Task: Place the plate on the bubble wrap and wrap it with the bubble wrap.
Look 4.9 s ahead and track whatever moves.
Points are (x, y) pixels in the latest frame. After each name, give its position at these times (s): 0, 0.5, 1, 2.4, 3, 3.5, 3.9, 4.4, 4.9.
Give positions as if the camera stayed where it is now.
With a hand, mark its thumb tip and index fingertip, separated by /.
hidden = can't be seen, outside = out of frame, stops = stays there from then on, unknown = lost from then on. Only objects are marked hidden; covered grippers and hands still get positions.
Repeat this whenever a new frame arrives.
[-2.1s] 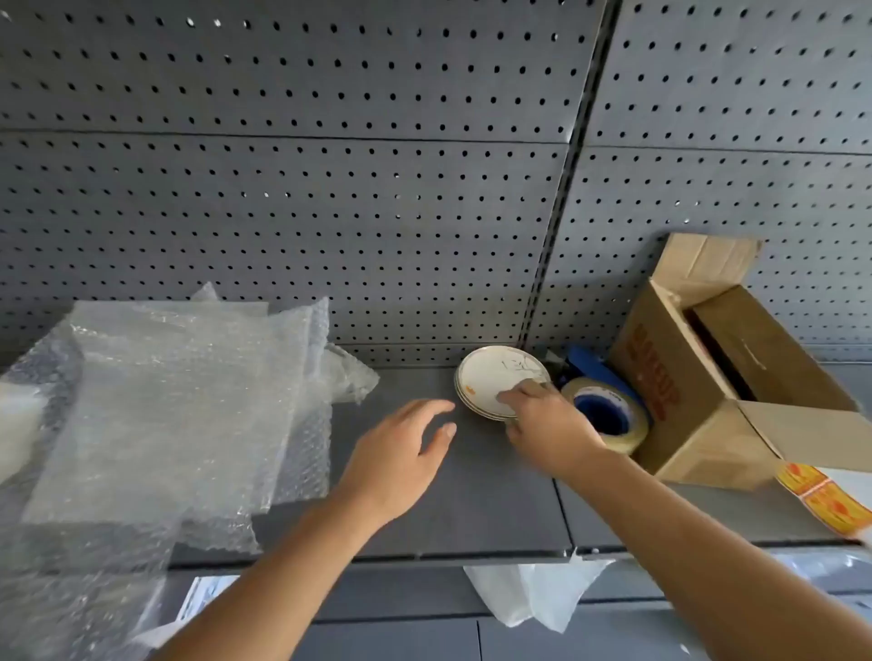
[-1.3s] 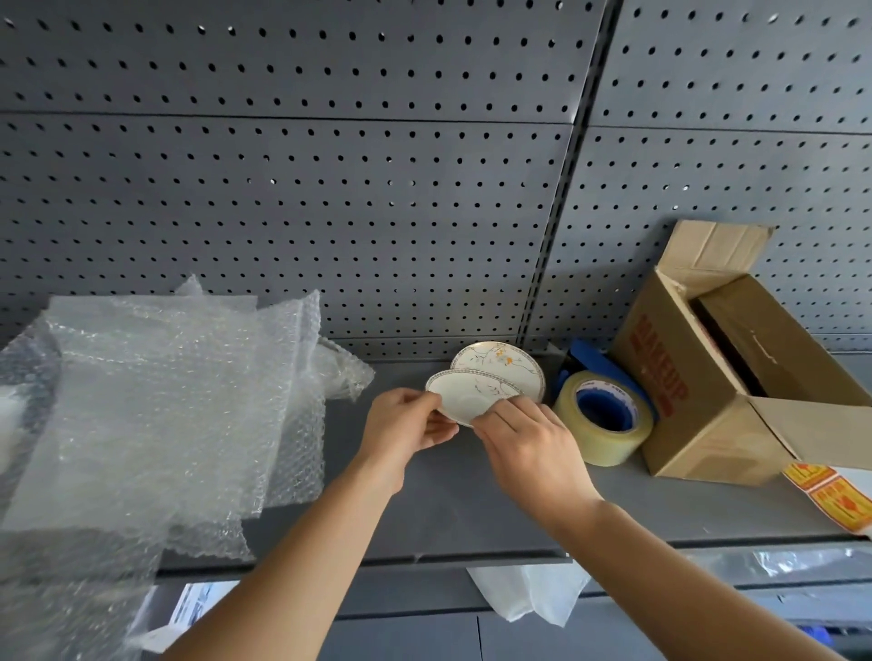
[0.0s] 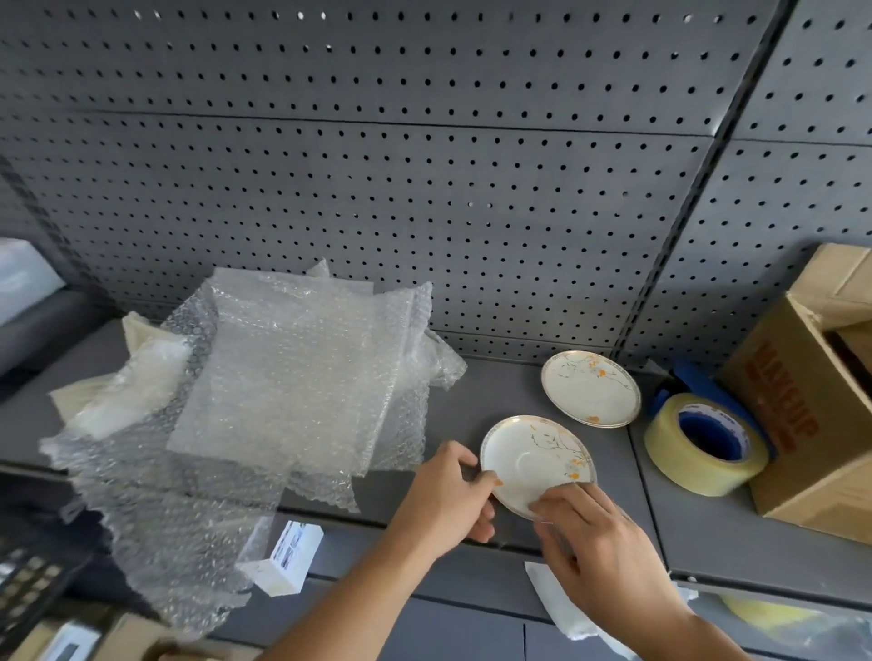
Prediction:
small white floral plate: (537, 465) (528, 460) (528, 460) (528, 460) (528, 460) (528, 460) (528, 460) (531, 461) (619, 431)
large bubble wrap sheet: (204, 477) (204, 477) (267, 438) (356, 337) (560, 376) (472, 456) (444, 464) (397, 451) (462, 459)
left hand: (491, 470)/(480, 462) (402, 481)/(408, 489) (324, 447)/(329, 453) (254, 328)/(216, 299) (335, 216)/(350, 224) (311, 363)/(331, 345) (331, 368)/(283, 371) (254, 393)/(253, 393) (406, 429)/(303, 350)
right hand: (542, 535)/(537, 520) (379, 380)/(416, 383) (404, 372)/(413, 365) (500, 211)/(485, 214) (692, 183)/(675, 139) (535, 368)/(524, 339) (512, 396)/(508, 368) (566, 456)/(568, 439) (668, 438)/(654, 430)

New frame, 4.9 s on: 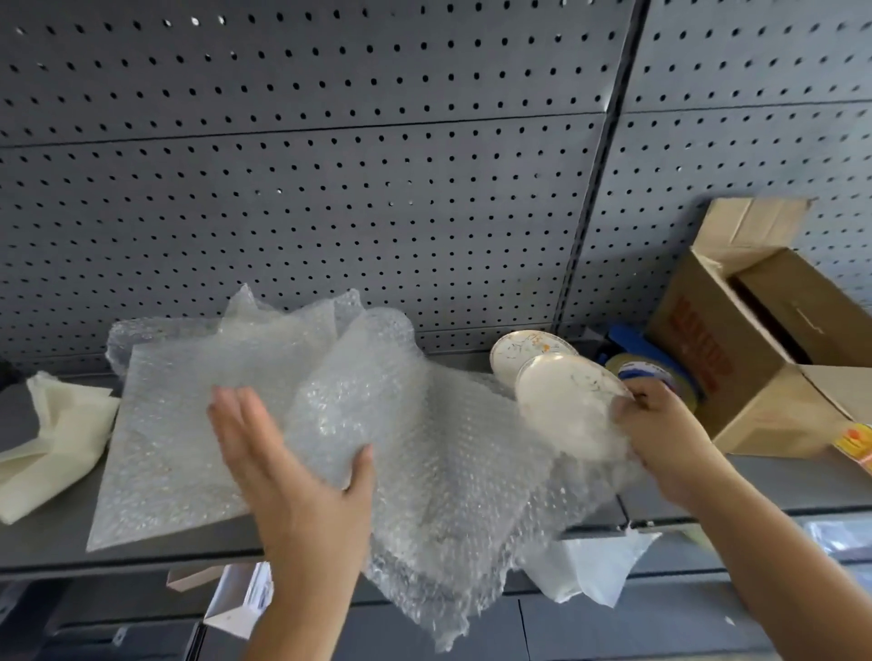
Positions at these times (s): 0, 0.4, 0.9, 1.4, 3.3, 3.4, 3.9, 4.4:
small white floral plate: (574, 406) (582, 392) (586, 378) (666, 329) (497, 461) (494, 462) (498, 462) (537, 448)
large bubble wrap sheet: (429, 463) (446, 461) (450, 442) (476, 445) (372, 415) (372, 415) (376, 432) (382, 431)
left hand: (368, 445)/(240, 386) (426, 476)/(415, 427) (510, 511)/(492, 508) (531, 447)/(526, 469) (357, 528)/(333, 535) (439, 594)/(424, 635) (471, 572)/(482, 566) (503, 566)/(524, 562)
right hand: (619, 403)/(606, 398) (628, 394)/(622, 382) (635, 379)/(634, 367) (727, 332)/(725, 317) (538, 437)/(530, 429) (535, 437)/(529, 427) (533, 441)/(523, 434) (576, 468)/(589, 455)

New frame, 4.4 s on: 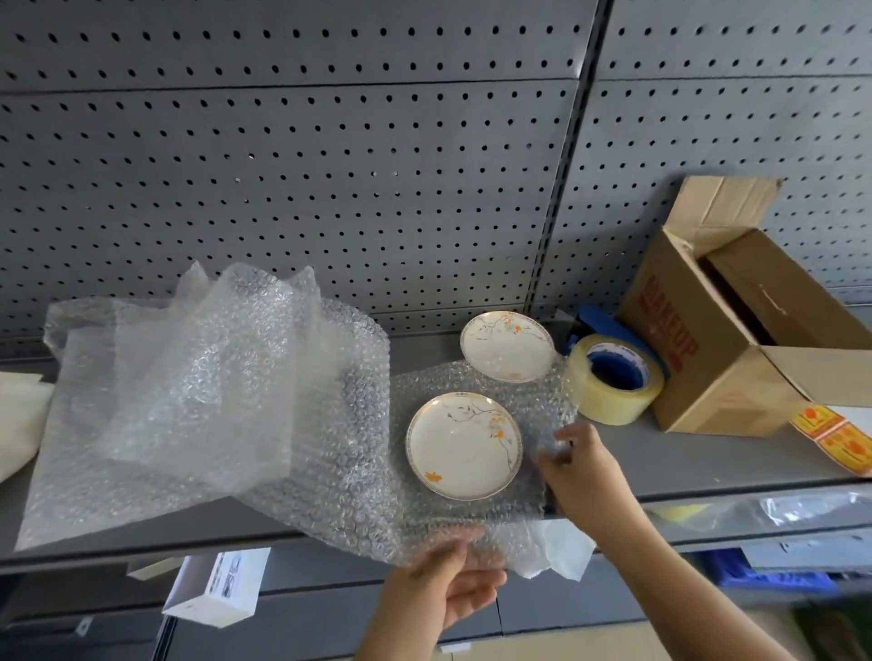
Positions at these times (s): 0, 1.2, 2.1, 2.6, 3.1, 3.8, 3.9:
small white floral plate: (463, 446) (463, 446) (463, 446) (506, 432) (504, 431) (498, 424) (488, 412)
large bubble wrap sheet: (341, 416) (358, 438) (576, 418) (559, 438) (568, 421) (550, 421) (525, 419)
left hand: (463, 549)/(484, 544) (297, 393)/(291, 411) (464, 412)/(434, 387) (466, 420)/(422, 397) (463, 418)/(436, 399) (456, 412)/(454, 390) (439, 403)/(437, 383)
right hand: (539, 450)/(552, 437) (547, 406)/(539, 389) (713, 381)/(729, 315) (604, 406)/(576, 369) (542, 452)/(539, 417) (533, 435)/(536, 388) (535, 419)/(536, 376)

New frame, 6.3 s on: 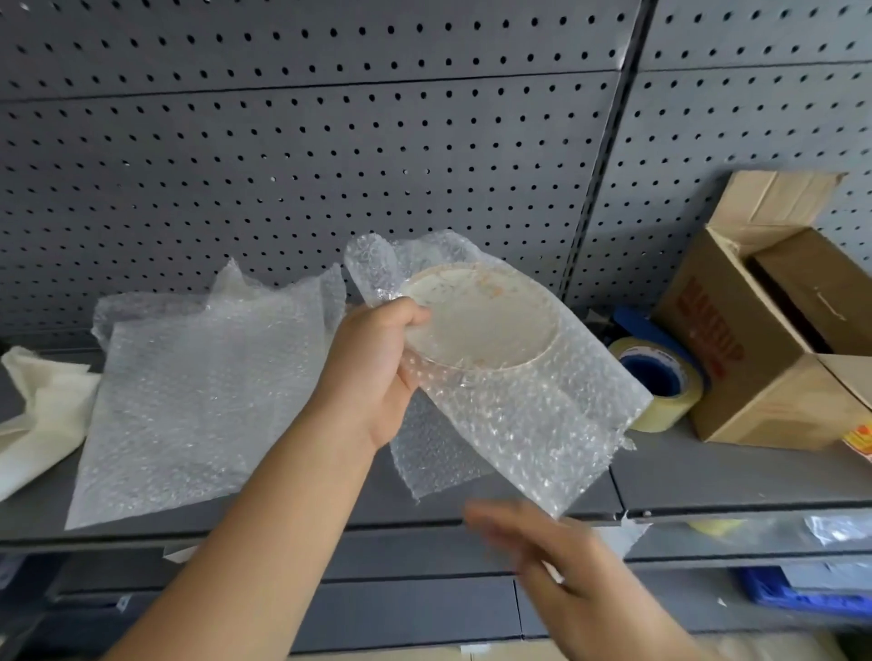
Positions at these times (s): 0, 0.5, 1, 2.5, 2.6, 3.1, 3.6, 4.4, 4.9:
small white floral plate: (477, 318) hidden hidden (532, 389) (539, 387) (558, 381) (536, 387) (508, 394) (480, 420)
large bubble wrap sheet: (497, 368) hidden hidden (519, 430) (526, 427) (542, 429) (519, 427) (484, 426) (481, 449)

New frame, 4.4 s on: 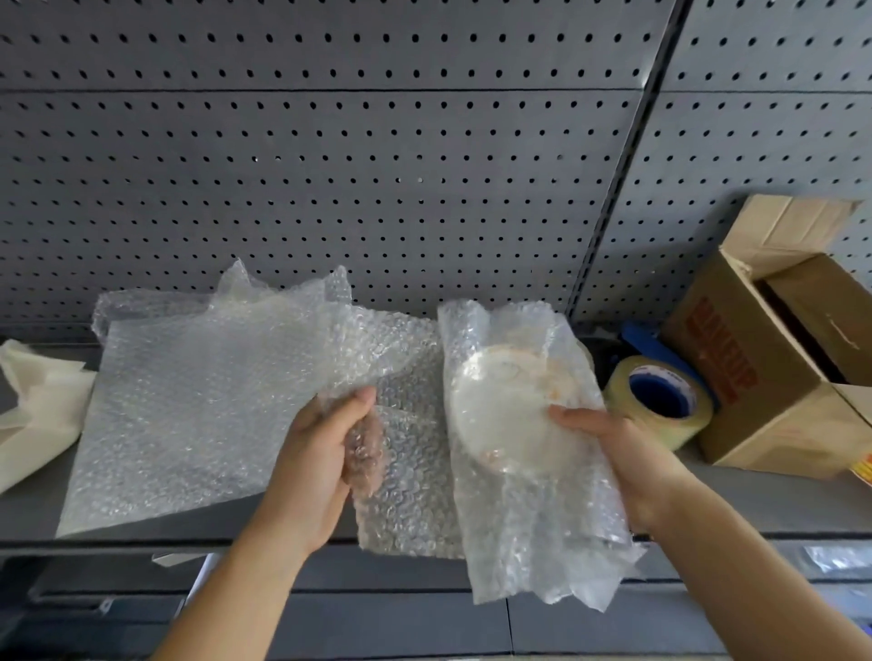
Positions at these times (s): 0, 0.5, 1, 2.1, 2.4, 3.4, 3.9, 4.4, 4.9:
small white floral plate: (515, 410) (485, 436) (491, 445) (477, 443) (471, 440) (471, 445) (473, 449) (462, 427) (458, 415)
large bubble wrap sheet: (490, 443) (485, 466) (494, 472) (488, 474) (483, 471) (478, 481) (490, 488) (490, 460) (490, 428)
left hand: (375, 391)/(369, 433) (469, 407)/(454, 413) (460, 448)/(498, 426) (457, 420)/(455, 402) (455, 407)/(452, 394) (442, 414)/(456, 384) (463, 388)/(458, 403) (443, 397)/(444, 374) (427, 393)/(419, 386)
right hand: (547, 412)/(532, 404) (505, 441)/(482, 417) (496, 399)/(503, 406) (505, 411)/(500, 399) (495, 421)/(488, 397) (498, 413)/(482, 404) (515, 414)/(478, 415) (492, 395)/(485, 358) (546, 429)/(530, 432)

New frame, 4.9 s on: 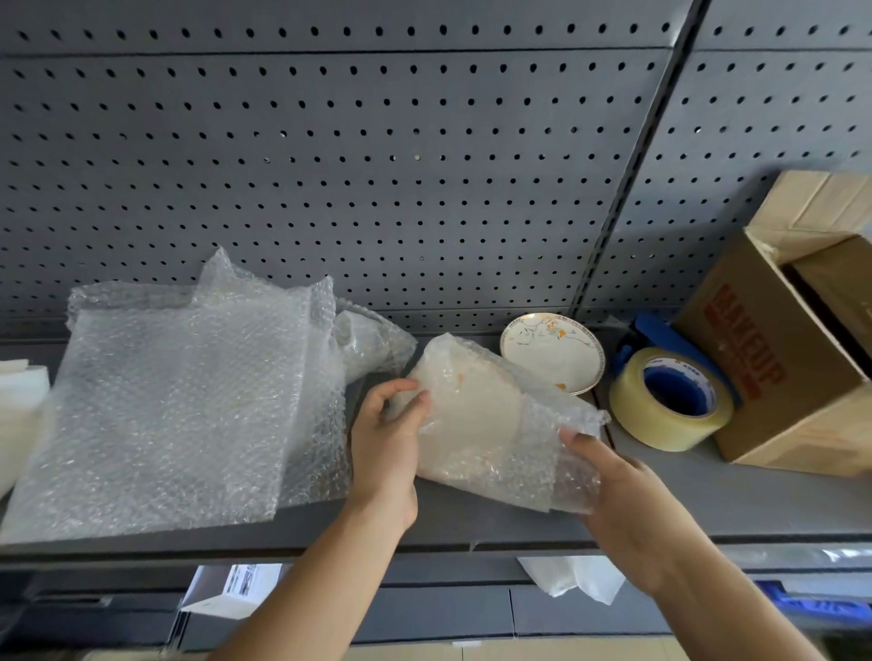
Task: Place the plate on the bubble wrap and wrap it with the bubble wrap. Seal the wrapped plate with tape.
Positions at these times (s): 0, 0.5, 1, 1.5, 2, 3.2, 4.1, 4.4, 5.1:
small white floral plate: (463, 416) (475, 407) (469, 430) (471, 436) (469, 439) (471, 437) (477, 448) (472, 447) (466, 451)
large bubble wrap sheet: (497, 429) (502, 408) (472, 427) (474, 432) (491, 438) (472, 429) (480, 448) (475, 447) (473, 448)
left hand: (429, 392)/(420, 384) (432, 392)/(421, 390) (445, 421)/(432, 424) (447, 425)/(435, 415) (440, 429)/(440, 384) (489, 422)/(489, 385) (493, 474)/(502, 446) (488, 473)/(488, 436) (502, 481)/(487, 450)
right hand: (558, 432)/(540, 434) (547, 412)/(519, 395) (540, 460)/(498, 402) (514, 470)/(492, 437) (583, 436)/(552, 422) (495, 454)/(494, 396) (510, 444)/(487, 401) (501, 438)/(510, 424) (702, 392)/(692, 362)

